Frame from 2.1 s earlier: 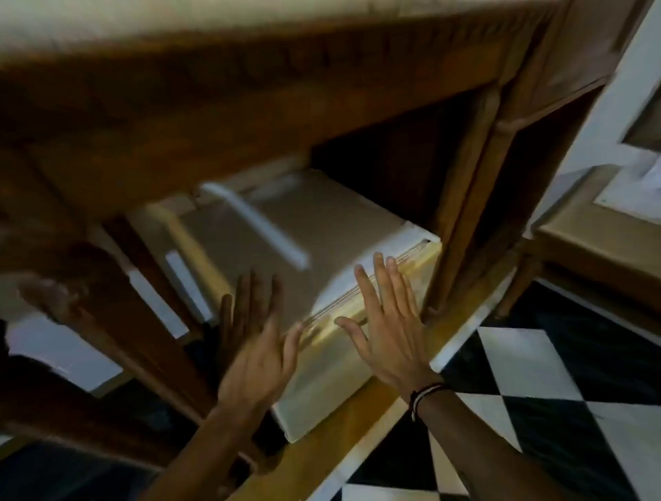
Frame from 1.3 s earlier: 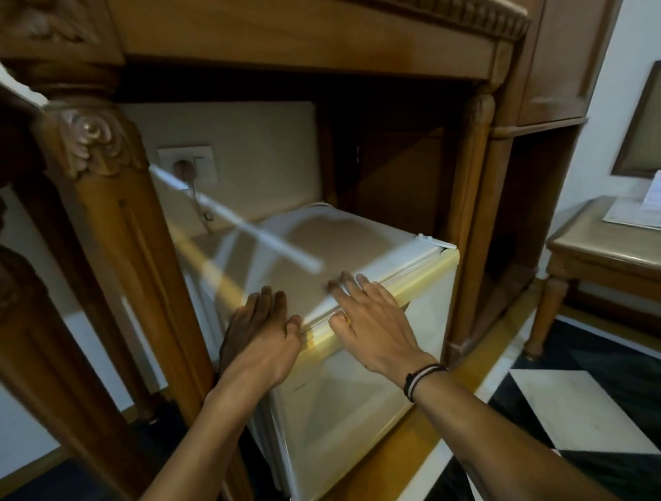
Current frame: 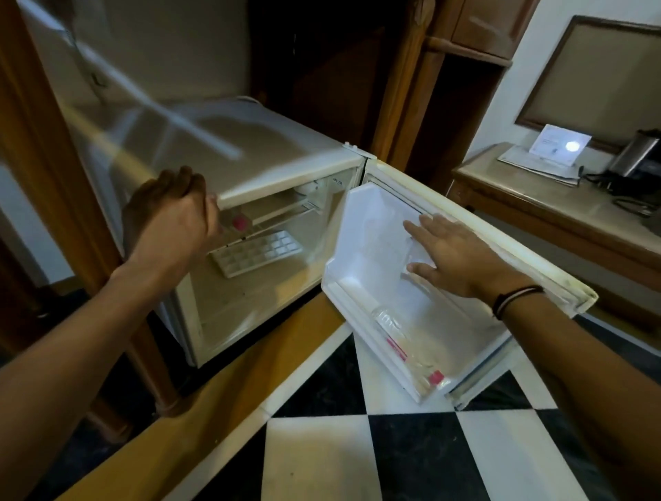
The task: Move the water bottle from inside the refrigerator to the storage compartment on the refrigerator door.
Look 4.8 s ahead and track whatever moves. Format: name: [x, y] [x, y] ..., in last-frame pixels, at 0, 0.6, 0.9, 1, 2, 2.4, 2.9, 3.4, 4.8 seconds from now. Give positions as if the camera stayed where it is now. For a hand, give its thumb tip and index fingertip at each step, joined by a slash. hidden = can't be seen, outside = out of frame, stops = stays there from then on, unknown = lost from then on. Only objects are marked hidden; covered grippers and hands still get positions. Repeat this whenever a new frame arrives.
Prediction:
white mini refrigerator door: [434, 289] [447, 275] stops
water bottle with pink cap: [403, 346] [405, 326] [406, 323] [404, 323] [357, 264] [356, 261] stops
water bottle with pink cap: [231, 219] [231, 219] [231, 219] [231, 219] [231, 219] [231, 219] [231, 219] hidden [377, 268]
left hand: [208, 194]/[190, 201] [207, 194]/[187, 185] [207, 194]/[186, 188] [207, 193]/[185, 188] [209, 193]/[189, 183] [209, 193]/[189, 186] [207, 191]/[191, 180] [210, 190]/[194, 177] [211, 191]/[189, 188]
right hand: [403, 262]/[402, 228] [436, 350]/[429, 321] [440, 346]/[431, 315] [438, 344]/[432, 316] [370, 248]/[369, 238] [365, 240]/[369, 226] [238, 232]/[246, 226] [246, 226]/[257, 227] [388, 238]/[387, 237]

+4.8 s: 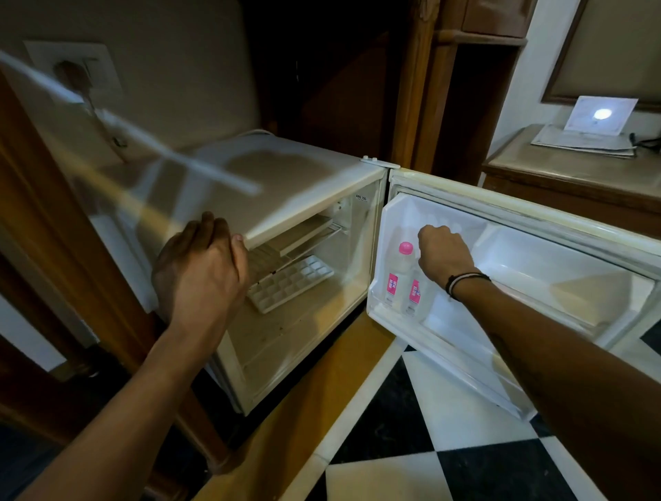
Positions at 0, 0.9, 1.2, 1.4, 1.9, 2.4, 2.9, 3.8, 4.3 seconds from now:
water bottle with pink cap: [246, 269] [246, 269] [246, 269] [246, 269] [246, 259] [279, 271] [365, 295] [445, 305] [445, 310]
left hand: [234, 233]/[212, 233] [231, 231]/[216, 227] [231, 229]/[221, 224] [234, 229]/[227, 229] [229, 228]/[224, 228] [233, 230]/[222, 225] [229, 235]/[216, 238] [230, 230]/[218, 229] [233, 232]/[220, 230]
right hand: [427, 250]/[426, 249] [415, 250]/[413, 245] [272, 276]/[281, 263] [240, 278]/[256, 262] [251, 267]/[255, 275] [311, 282]/[312, 270] [383, 270]/[379, 258] [434, 268]/[430, 257] [437, 283]/[435, 271]

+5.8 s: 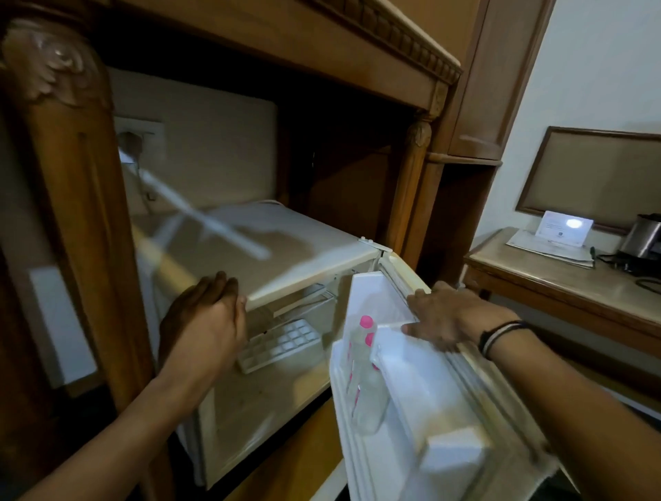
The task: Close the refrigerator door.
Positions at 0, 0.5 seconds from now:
white mini refrigerator door: [429, 387] [322, 376]
left hand: [240, 295]/[233, 290] [215, 310]/[224, 274]
right hand: [399, 322]/[406, 303] [331, 293]/[328, 269]

